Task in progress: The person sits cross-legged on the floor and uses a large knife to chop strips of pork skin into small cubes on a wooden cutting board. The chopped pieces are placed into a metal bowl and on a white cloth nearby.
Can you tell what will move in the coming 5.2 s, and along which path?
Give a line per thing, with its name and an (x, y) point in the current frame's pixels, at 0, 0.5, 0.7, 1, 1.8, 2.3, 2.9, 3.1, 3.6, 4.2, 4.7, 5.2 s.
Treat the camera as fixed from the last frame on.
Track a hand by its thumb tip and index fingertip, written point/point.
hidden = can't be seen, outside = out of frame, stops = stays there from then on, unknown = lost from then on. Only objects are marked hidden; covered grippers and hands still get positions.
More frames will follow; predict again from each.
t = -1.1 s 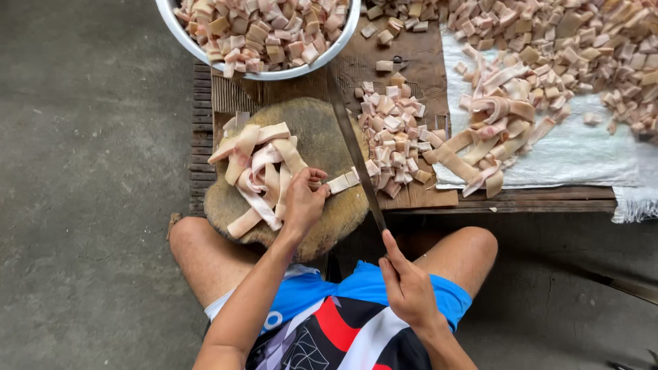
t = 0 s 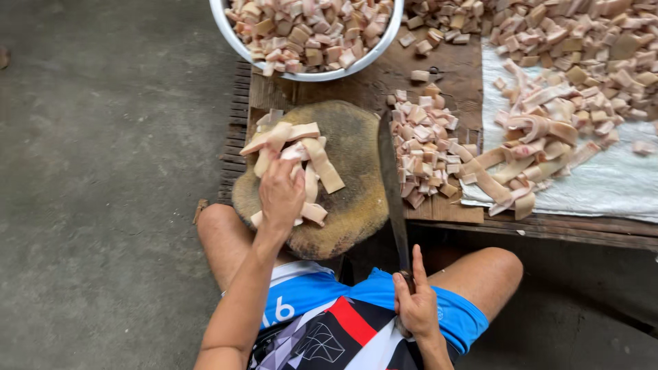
large knife: (395, 200) (378, 203) (383, 209) (391, 196) (376, 164) (376, 159) (375, 158) (350, 187) (343, 188) (341, 191) (438, 173) (391, 203)
flat pork skin strip: (323, 164) (324, 147) (349, 157) (357, 193) (340, 194) (342, 192) (338, 193) (344, 193) (346, 191) (353, 188) hidden hidden
long pork skin strip: (271, 147) (271, 147) (271, 147) (271, 147) (271, 147) (271, 147) (271, 147) (271, 147) (271, 147) (271, 147) (271, 147) (288, 121)
pork skin strip with pointed end: (292, 133) (292, 133) (292, 133) (292, 133) (292, 133) (292, 133) (292, 133) (292, 133) (292, 133) (292, 133) (292, 133) (302, 147)
left hand: (302, 168)/(297, 157) (312, 149)/(319, 139) (339, 160)/(350, 156) (347, 197)/(338, 185) (322, 202)/(325, 193) (318, 202)/(321, 194) (326, 198)/(324, 191) (327, 196)/(325, 192) (331, 193)/(329, 190) (332, 190)/(329, 188) (373, 140)/(376, 118) (300, 123)/(291, 100)
right hand: (395, 277)/(417, 245) (386, 267)/(392, 239) (392, 268)/(395, 241) (394, 271)/(408, 243) (394, 270)/(403, 240) (395, 267)/(402, 236) (391, 271)/(398, 240) (368, 260)/(369, 231) (365, 263)/(365, 236) (361, 270)/(366, 240) (423, 266)/(437, 236) (400, 268)/(409, 238)

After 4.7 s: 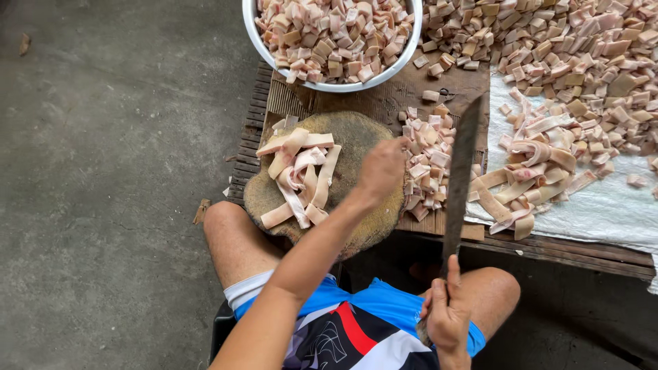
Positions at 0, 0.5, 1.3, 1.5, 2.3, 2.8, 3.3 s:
large knife: (458, 195) (408, 219) (419, 176) (386, 189) (415, 184) (407, 181) (402, 190)
long pork skin strip: (288, 151) (323, 128) (352, 190) (354, 188) (361, 189) (366, 184) (370, 192)
pork skin strip with pointed end: (307, 141) (330, 153) (346, 151) stops
left hand: (397, 157)/(402, 136) (335, 132)/(328, 110) (330, 189)/(331, 179) (331, 190)/(331, 180) (353, 187)/(354, 177) (354, 191)/(352, 182) (362, 189)/(359, 180)
right hand: (434, 284)/(451, 257) (411, 284)/(422, 256) (410, 291)/(429, 264) (388, 269)/(398, 243) (414, 275)/(429, 247) (407, 272)/(418, 244) (400, 271)/(412, 242)

